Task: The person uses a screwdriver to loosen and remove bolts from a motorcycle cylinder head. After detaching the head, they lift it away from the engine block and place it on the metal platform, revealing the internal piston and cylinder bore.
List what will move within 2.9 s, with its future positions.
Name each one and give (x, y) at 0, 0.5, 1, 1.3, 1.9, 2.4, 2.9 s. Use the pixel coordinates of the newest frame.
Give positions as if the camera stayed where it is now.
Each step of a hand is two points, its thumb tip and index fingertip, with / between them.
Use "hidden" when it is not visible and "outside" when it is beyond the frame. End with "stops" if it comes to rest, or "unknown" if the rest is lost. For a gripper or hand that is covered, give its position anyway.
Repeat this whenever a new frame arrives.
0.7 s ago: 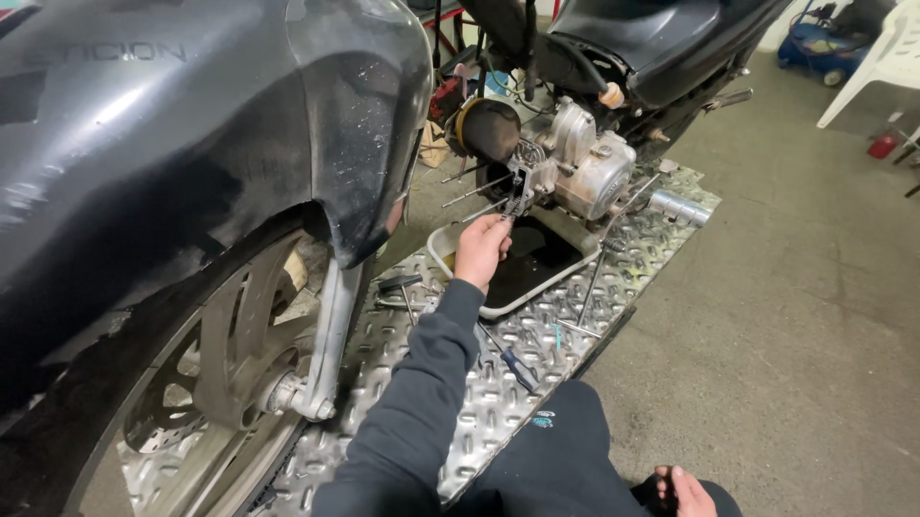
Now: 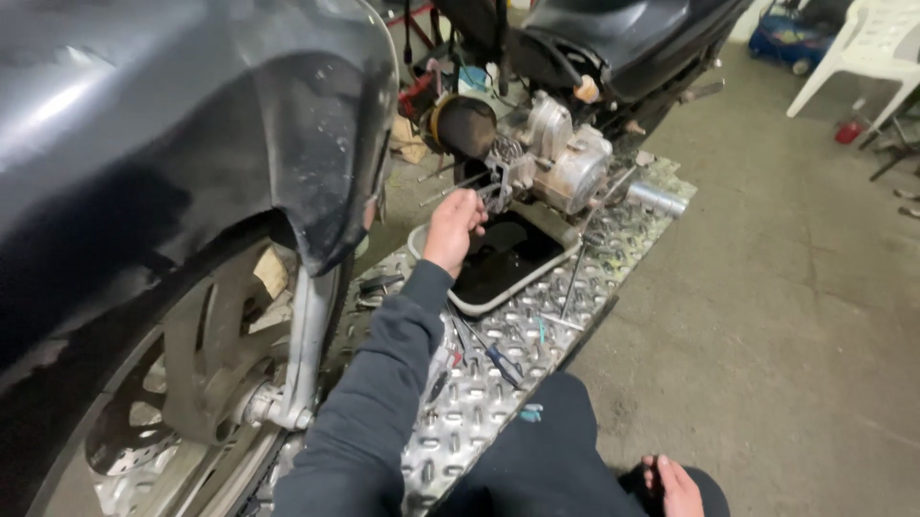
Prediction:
metal timing chain: (489, 197) (477, 205) (493, 219) stops
blue-handled screwdriver: (490, 352) (490, 352) (490, 352) (509, 345) (654, 274) (680, 197) (676, 186)
left hand: (471, 196)/(479, 211) (477, 218)/(483, 221) (487, 278)/(469, 239) (488, 283)/(479, 259) (640, 267)/(647, 262) (666, 173)/(653, 180) (647, 176)/(648, 190)
right hand: (662, 458)/(646, 462) (655, 454)/(639, 460) (640, 444)/(632, 444) (523, 371)/(532, 343) (683, 299)/(673, 281) (711, 211)/(691, 204) (704, 196)/(683, 190)

